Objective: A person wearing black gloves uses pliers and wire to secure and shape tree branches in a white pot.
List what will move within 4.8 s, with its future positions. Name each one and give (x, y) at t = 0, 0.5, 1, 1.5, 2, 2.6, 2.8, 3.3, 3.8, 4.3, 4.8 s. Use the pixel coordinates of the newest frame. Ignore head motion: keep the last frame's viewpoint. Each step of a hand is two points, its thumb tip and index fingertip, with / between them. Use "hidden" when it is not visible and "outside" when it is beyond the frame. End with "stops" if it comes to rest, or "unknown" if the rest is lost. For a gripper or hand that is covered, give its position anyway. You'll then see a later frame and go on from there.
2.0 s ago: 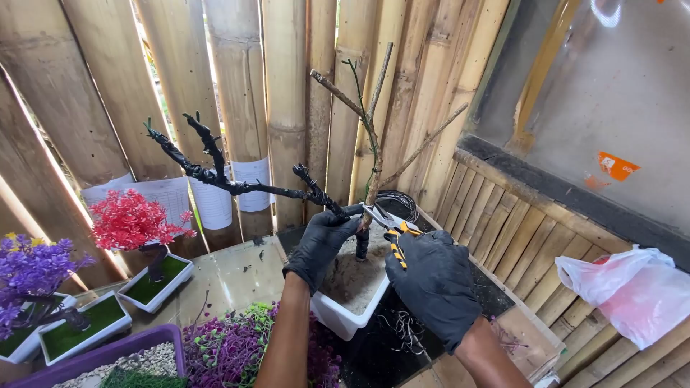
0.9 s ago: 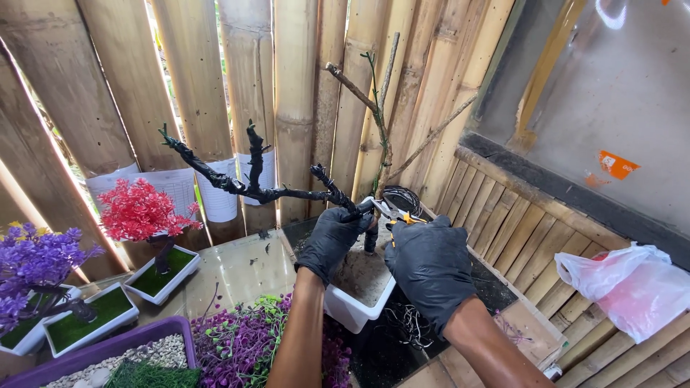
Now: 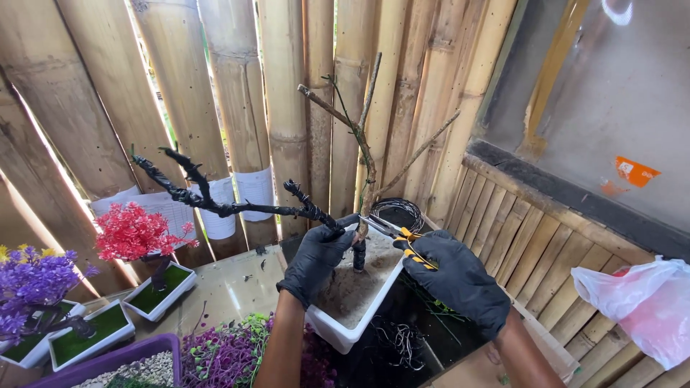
yellow and black needle-nose pliers: (399, 236) (397, 238) (398, 238) (407, 222) (403, 223) (403, 224) (409, 225) (406, 222) (410, 233) (450, 219) (466, 238)
left hand: (362, 233)/(359, 219) (359, 236)/(363, 221) (360, 235)/(364, 218) (363, 232)/(362, 227) (364, 227)/(360, 216) (361, 232)/(359, 219) (364, 232)/(361, 220) (376, 327)/(356, 323) (349, 312)/(336, 304) (379, 203)/(355, 184) (386, 195)/(371, 174)
right hand: (404, 260)/(404, 254) (403, 261)/(407, 263) (400, 258)/(402, 261) (419, 240)/(413, 232) (420, 242)/(413, 237) (420, 240)/(421, 242) (421, 241)/(416, 232) (409, 233)/(410, 233) (416, 249)/(418, 249) (464, 236)/(449, 243) (481, 251)/(462, 261)

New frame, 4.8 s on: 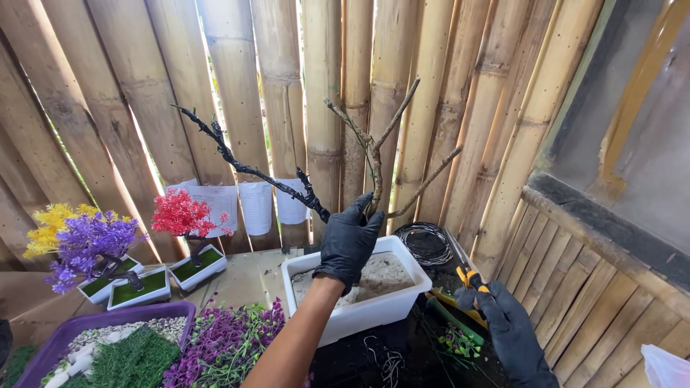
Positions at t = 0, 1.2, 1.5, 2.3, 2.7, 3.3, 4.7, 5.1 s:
yellow and black needle-nose pliers: (470, 274) (405, 225) (391, 211) (362, 198) (387, 209) (437, 229) (413, 199) (416, 199)
left hand: (381, 213)/(371, 191) (368, 203)/(370, 193) (368, 202)/(370, 193) (373, 201)/(374, 194) (372, 200)/(374, 193) (374, 206)/(375, 194) stops
right hand: (484, 291)/(463, 298) (409, 239)/(417, 248) (396, 218)/(407, 234) (373, 201)/(389, 228) (387, 226)/(409, 226) (457, 242)/(462, 262) (425, 213)/(414, 199) (426, 211)/(418, 207)

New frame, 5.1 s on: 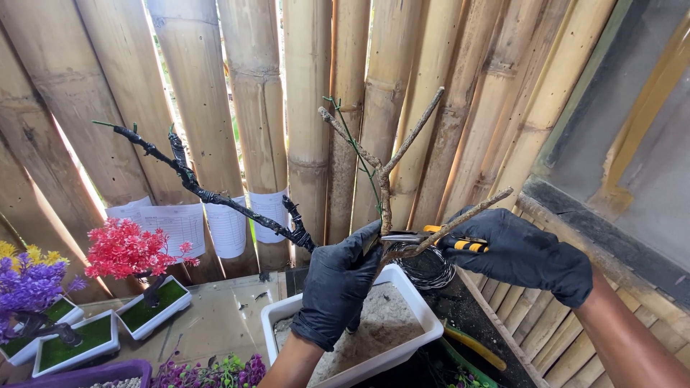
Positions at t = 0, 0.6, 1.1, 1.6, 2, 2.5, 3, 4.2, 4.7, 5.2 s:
yellow and black needle-nose pliers: (431, 239) (429, 238) (428, 237) (516, 292) (415, 260) (358, 238) (353, 237) (344, 242) (335, 244) (314, 238)
left hand: (382, 246)/(378, 221) (382, 244)/(380, 223) (382, 243)/(379, 219) (377, 246)/(377, 226) (370, 246)/(375, 239) (368, 246)/(372, 247) (366, 245)/(370, 252) (381, 242)/(375, 238) (386, 246)/(372, 244) (373, 249)/(369, 236)
right hand: (447, 258)/(433, 248) (446, 251)/(435, 246) (450, 256)/(437, 239) (539, 328)/(523, 308) (432, 268)/(471, 295) (353, 236)/(393, 254) (345, 230)/(385, 247) (330, 219)/(371, 241) (331, 257)/(342, 192) (317, 234)/(314, 195)

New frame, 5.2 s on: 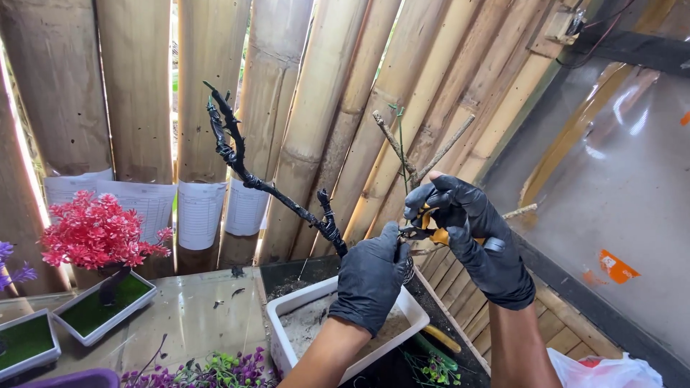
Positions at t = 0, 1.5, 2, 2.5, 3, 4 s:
yellow and black needle-nose pliers: (423, 231) (401, 214) (413, 218) (413, 221) (414, 223) (485, 217)
right hand: (434, 227)/(419, 191) (399, 197)/(374, 182) (420, 195)/(400, 167) (431, 214)/(393, 205) (410, 205)/(397, 195) (504, 169)/(465, 173)

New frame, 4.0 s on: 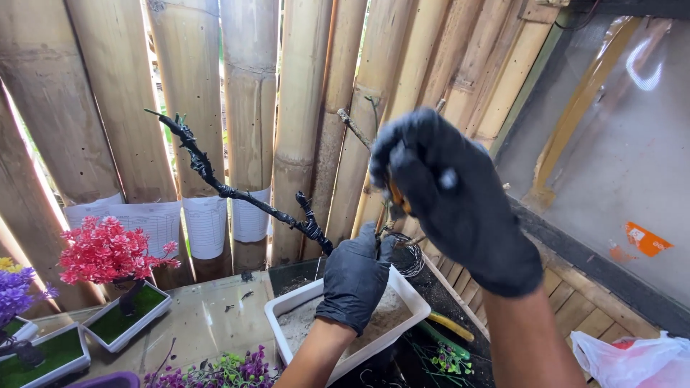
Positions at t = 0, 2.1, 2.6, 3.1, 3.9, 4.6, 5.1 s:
yellow and black needle-nose pliers: (395, 205) hidden hidden hidden outside (420, 379) outside
short bent piece of silver wire: hidden hidden hidden hidden (376, 378) (374, 379) outside
left hand: (390, 236)/(375, 234) outside unknown
right hand: (396, 158)/(379, 164) (391, 379)/(385, 351) unknown

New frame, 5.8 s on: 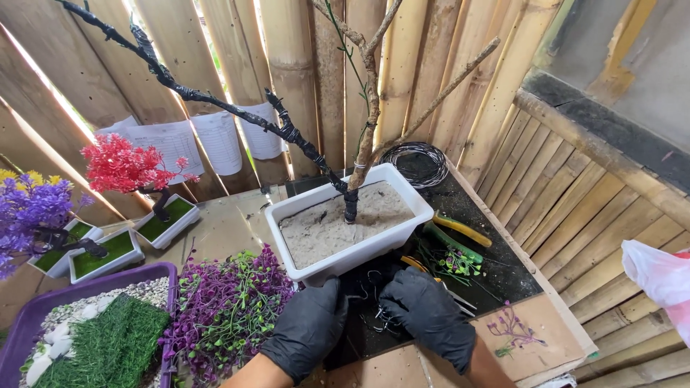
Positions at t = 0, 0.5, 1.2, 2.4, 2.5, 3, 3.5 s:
yellow and black needle-nose pliers: (440, 289) (440, 289) (440, 289) (430, 281) (428, 281) (431, 305) (431, 305)
green-handled cutters: (453, 242) (453, 242) (453, 242) (453, 242) (453, 242) (437, 228) (463, 201)
short bent piece of silver wire: (373, 276) (383, 280) (380, 280) (339, 299) (342, 297) (343, 287) (384, 197)
left hand: (346, 297)/(337, 296) (387, 294)/(386, 294) (375, 282)/(378, 279) (327, 306)/(332, 309) (328, 308)/(334, 310) (326, 288)/(326, 298) (382, 200)/(381, 213)
right hand: (381, 302)/(383, 297) (388, 288)/(387, 289) (389, 294)/(388, 290) (422, 283)/(419, 271) (417, 284)/(419, 277) (433, 235)/(453, 240) (471, 210)/(466, 213)

